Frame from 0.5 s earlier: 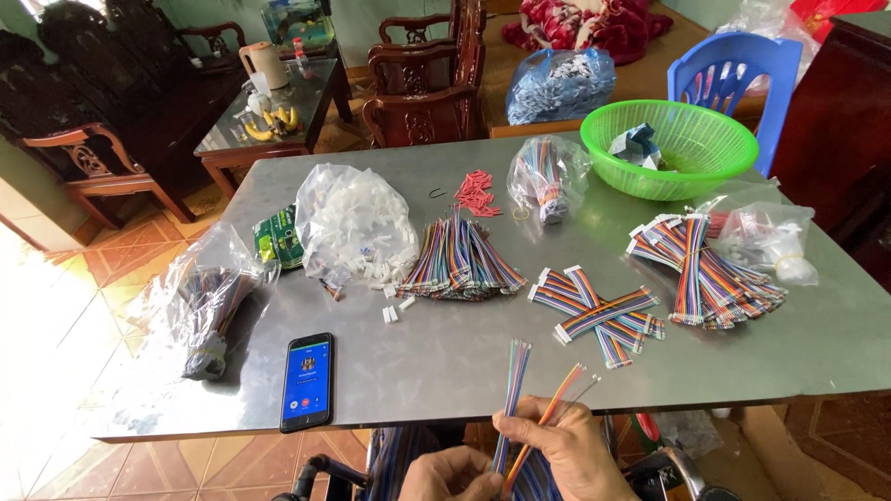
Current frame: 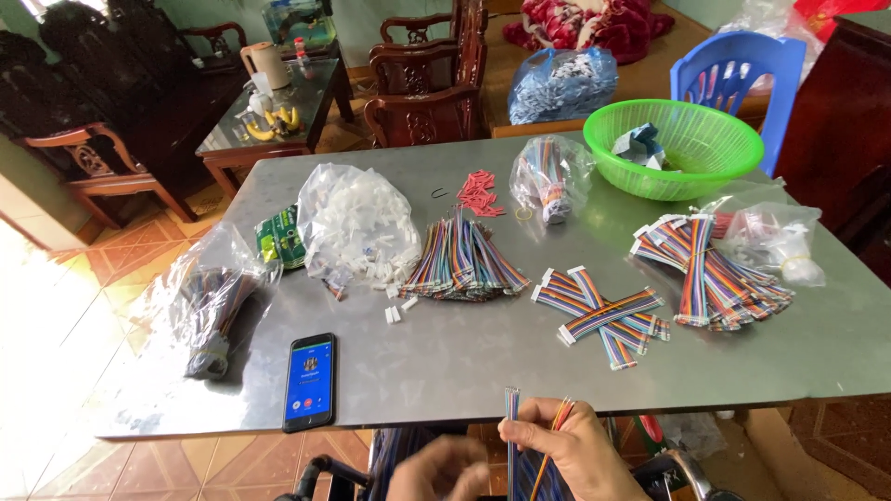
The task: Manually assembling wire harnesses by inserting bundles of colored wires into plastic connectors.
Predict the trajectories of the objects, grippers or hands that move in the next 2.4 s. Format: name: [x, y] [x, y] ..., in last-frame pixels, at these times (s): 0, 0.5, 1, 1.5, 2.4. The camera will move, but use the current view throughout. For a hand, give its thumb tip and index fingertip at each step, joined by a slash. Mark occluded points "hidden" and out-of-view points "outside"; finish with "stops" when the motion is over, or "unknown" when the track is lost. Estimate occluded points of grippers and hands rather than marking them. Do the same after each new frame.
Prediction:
multicolored ribbon wire bundle: [530, 456] [526, 468] [522, 447] [530, 408] [538, 435]
small white plastic connector: [409, 302] [409, 302] [409, 302] [432, 336] [483, 410]
right hand: [500, 423]/[518, 441] [487, 457]/[491, 467] [493, 420]/[492, 437] [512, 392]/[518, 409] [509, 406]/[503, 420]

